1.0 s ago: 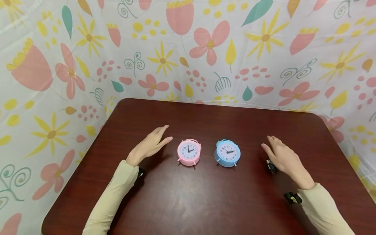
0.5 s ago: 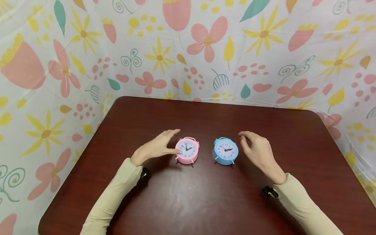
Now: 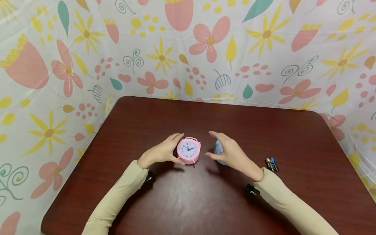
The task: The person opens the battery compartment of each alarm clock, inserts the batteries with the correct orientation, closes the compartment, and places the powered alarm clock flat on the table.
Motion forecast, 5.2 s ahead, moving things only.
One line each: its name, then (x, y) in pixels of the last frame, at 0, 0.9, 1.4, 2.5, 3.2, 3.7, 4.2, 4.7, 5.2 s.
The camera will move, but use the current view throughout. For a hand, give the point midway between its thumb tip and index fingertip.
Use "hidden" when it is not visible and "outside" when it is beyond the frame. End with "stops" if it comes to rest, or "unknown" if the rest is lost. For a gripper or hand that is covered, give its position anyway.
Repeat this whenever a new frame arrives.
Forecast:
pink alarm clock: (189, 150) (188, 150) (188, 150) (189, 149) (190, 145) (190, 145) (191, 145) (190, 143) (189, 141)
right hand: (214, 143) (198, 149) (196, 151) (197, 150) (196, 147) (195, 148) (196, 147) (197, 144) (197, 143)

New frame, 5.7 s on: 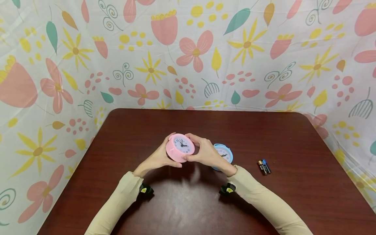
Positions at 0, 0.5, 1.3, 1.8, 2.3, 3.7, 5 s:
pink alarm clock: (180, 148) (180, 147) (181, 149) (182, 150) (183, 149) (182, 153) (184, 158)

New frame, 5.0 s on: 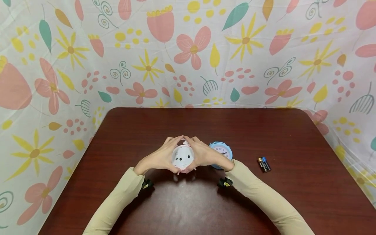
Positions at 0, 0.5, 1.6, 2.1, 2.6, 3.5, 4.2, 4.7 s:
right hand: (190, 153) (190, 152) (189, 155) (190, 157) (190, 158) (186, 158) (185, 163) (186, 164)

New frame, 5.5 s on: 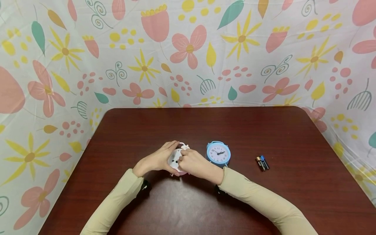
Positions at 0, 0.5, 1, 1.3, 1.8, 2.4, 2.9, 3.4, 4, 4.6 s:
white battery cover: (177, 166) (176, 166) (176, 165) (176, 163) (176, 163) (176, 163) (176, 161) (181, 159) (187, 156) (188, 161)

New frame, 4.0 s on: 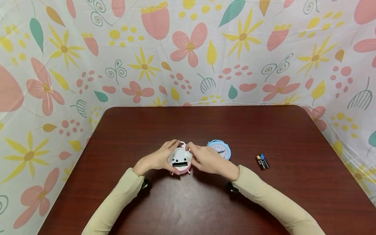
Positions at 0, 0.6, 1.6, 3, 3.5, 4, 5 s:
white battery cover: (187, 155) (188, 160) (192, 177) (193, 180) (195, 180) stops
right hand: (196, 154) (198, 161) (199, 178) (203, 182) (201, 181) (202, 173) (227, 155)

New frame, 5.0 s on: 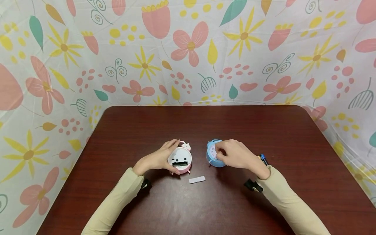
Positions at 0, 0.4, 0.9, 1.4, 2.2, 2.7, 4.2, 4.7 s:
black and gold battery: (260, 158) (260, 158) (260, 158) (260, 158) (258, 157) (258, 157) (245, 138) (241, 139)
right hand: (227, 154) (234, 151) (244, 150) (252, 153) (267, 162) (268, 163) (246, 141) (241, 142)

